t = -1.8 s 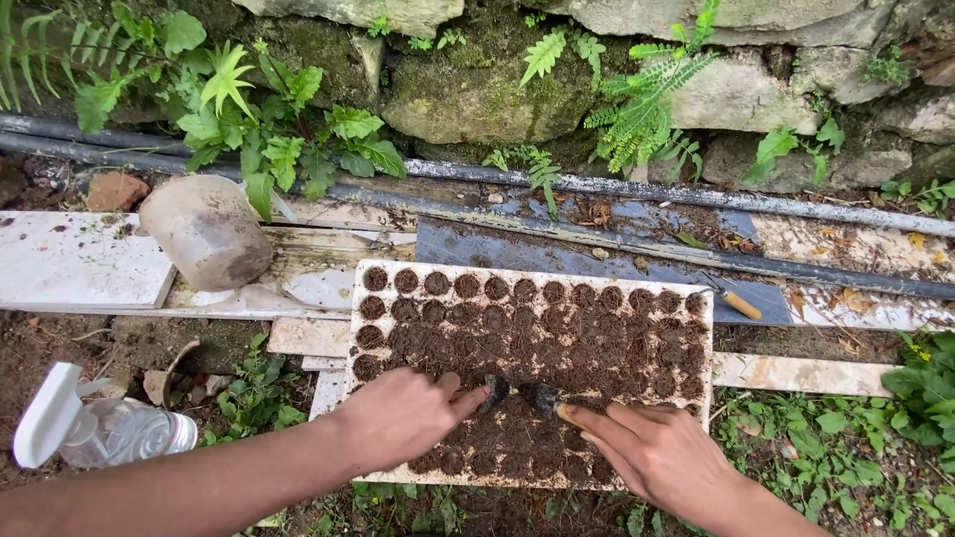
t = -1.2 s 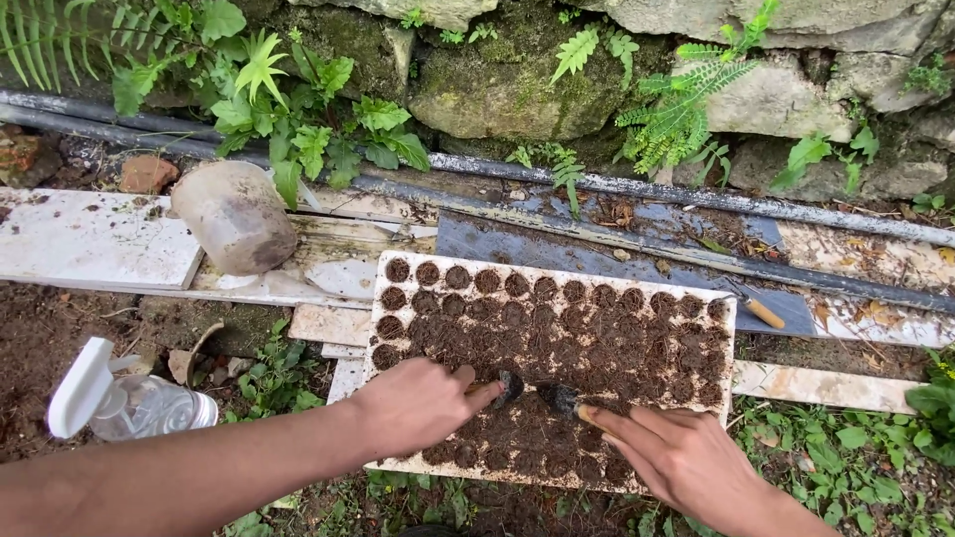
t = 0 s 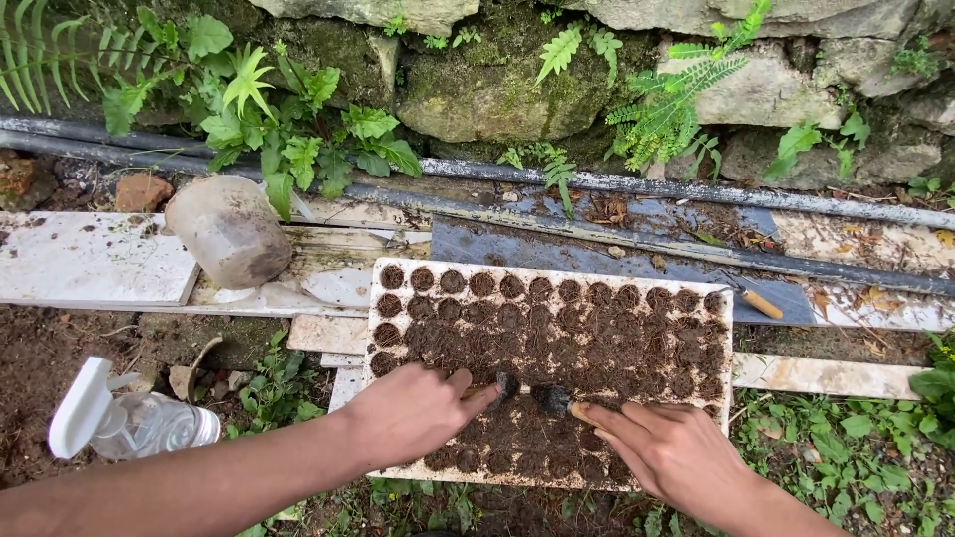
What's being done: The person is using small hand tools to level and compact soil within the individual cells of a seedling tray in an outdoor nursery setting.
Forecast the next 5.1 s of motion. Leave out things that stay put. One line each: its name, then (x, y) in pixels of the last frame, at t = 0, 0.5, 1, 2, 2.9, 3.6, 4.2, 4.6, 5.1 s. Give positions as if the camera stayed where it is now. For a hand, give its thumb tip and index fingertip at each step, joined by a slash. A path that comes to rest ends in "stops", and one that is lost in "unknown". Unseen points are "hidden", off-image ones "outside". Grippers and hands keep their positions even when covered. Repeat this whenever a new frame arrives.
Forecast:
small wooden-handled trowel with narrow blade: (577, 409) (570, 411) (576, 405) (588, 402) (607, 418) (598, 424) (594, 425) (591, 443) (603, 411)
left hand: (415, 397)/(497, 378) (414, 397)/(498, 375) (414, 399)/(494, 381) (433, 405)/(508, 385) (433, 409)/(508, 388) (433, 400)/(508, 381) (431, 390)/(510, 365) (448, 391)/(507, 370) (435, 403)/(509, 383)
right hand: (611, 433)/(579, 406) (605, 433)/(573, 408) (608, 432)/(576, 405) (620, 430)/(593, 403) (636, 444)/(610, 417) (626, 455)/(613, 431) (619, 456)/(610, 437) (618, 470)/(600, 444) (628, 449)/(625, 442)

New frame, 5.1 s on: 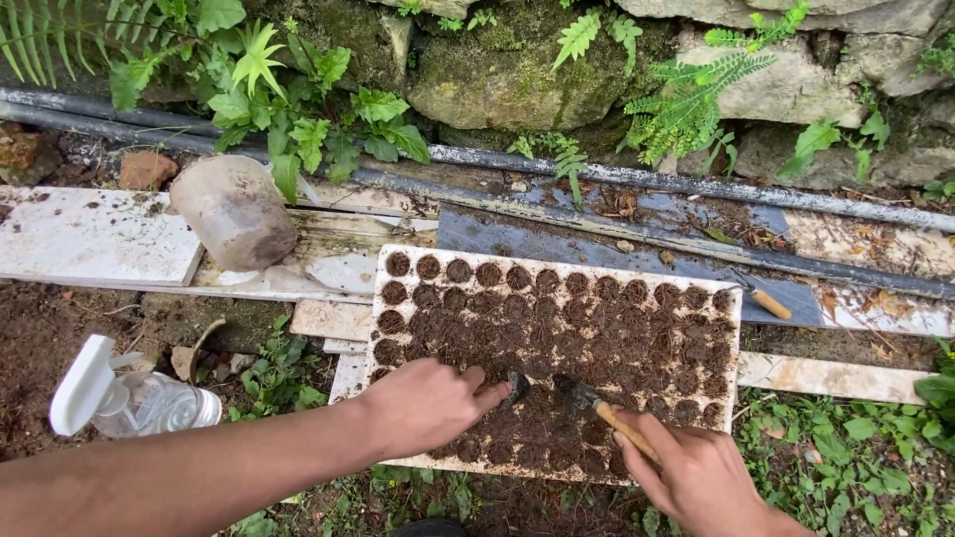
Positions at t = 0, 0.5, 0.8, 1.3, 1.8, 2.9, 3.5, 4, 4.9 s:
small wooden-handled spade with rounded blade: (506, 391) (511, 378) (510, 379) (508, 389) (507, 384) (504, 383) (500, 388) (440, 368) (602, 330)
small wooden-handled trowel with narrow blade: (604, 410) (601, 435) (600, 424) (601, 438) (595, 416) (592, 416) (624, 421) (701, 444) (772, 411)
left hand: (436, 398)/(511, 380) (440, 392)/(512, 369) (438, 389)/(512, 370) (435, 395)/(508, 377) (431, 390)/(511, 373) (424, 391)/(508, 374) (410, 392)/(501, 377) (451, 363)/(421, 329) (555, 343)/(573, 383)
right hand: (629, 449)/(626, 441) (626, 469)/(615, 445) (626, 460)/(619, 443) (621, 469)/(614, 442) (621, 449)/(615, 441) (615, 442)/(601, 432) (646, 447)/(624, 426) (732, 440)/(748, 449) (818, 427)/(766, 443)

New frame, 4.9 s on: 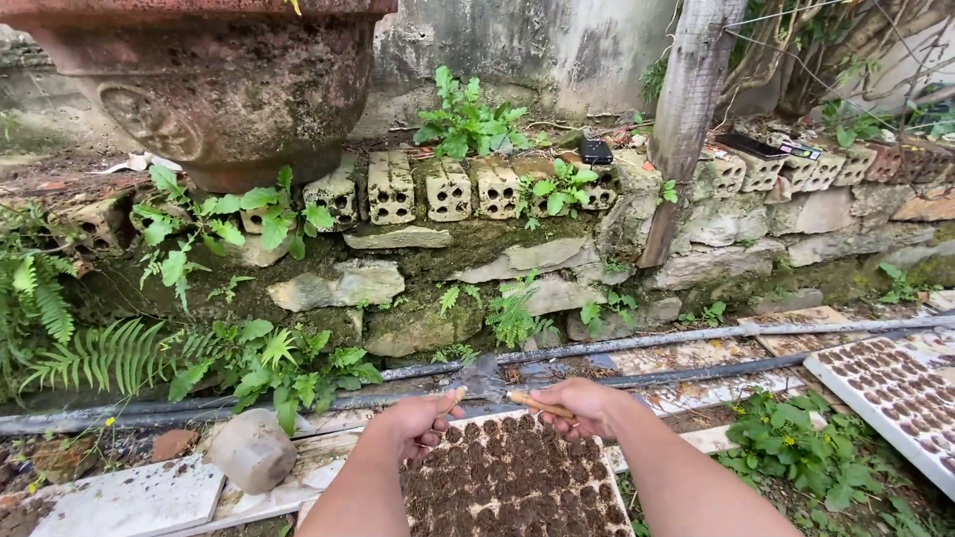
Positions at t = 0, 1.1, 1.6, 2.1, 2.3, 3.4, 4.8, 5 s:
small wooden-handled spade with rounded blade: (463, 391) (476, 395) hidden hidden hidden (444, 418) (416, 415) (416, 414)
small wooden-handled trowel with narrow blade: (522, 398) (549, 371) hidden hidden hidden (525, 402) (539, 396) (540, 397)
left hand: (447, 399)/(461, 418) (476, 395)/(476, 412) unknown
right hand: (534, 397)/(529, 412) (540, 359)/(573, 377) unknown

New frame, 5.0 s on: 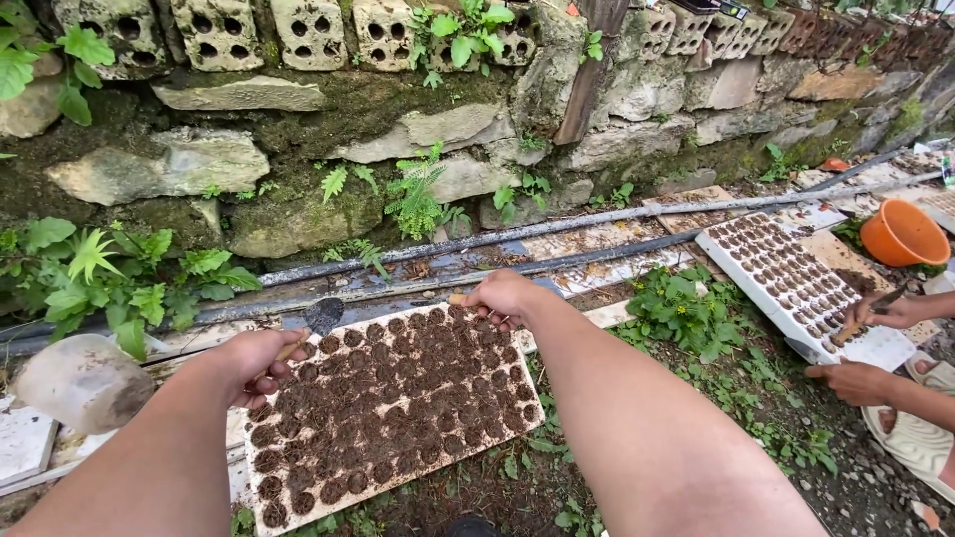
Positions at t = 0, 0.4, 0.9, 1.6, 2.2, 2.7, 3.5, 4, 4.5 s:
small wooden-handled spade with rounded blade: (306, 333) (269, 342) (258, 337) (255, 359) (246, 369) (263, 373) (274, 368) (266, 367) (280, 386)
small wooden-handled trowel with narrow blade: (458, 300) (473, 303) (477, 305) (485, 304) (497, 302) (491, 313) (507, 338) (495, 336) (494, 329)
left hand: (297, 332)/(301, 359) (262, 339)/(272, 368) (253, 338)/(258, 369) (239, 354)/(261, 352) (254, 344)/(256, 358) (255, 340)/(242, 355) (257, 364)/(262, 374) (261, 359)/(261, 371) (262, 356)/(258, 378)
right hand: (469, 304)/(473, 308) (480, 306)/(489, 306) (488, 311)/(489, 312) (496, 300)/(484, 301) (497, 299)/(490, 297) (489, 304)/(492, 299) (516, 329)/(513, 327) (499, 317)/(517, 333) (502, 308)/(530, 326)

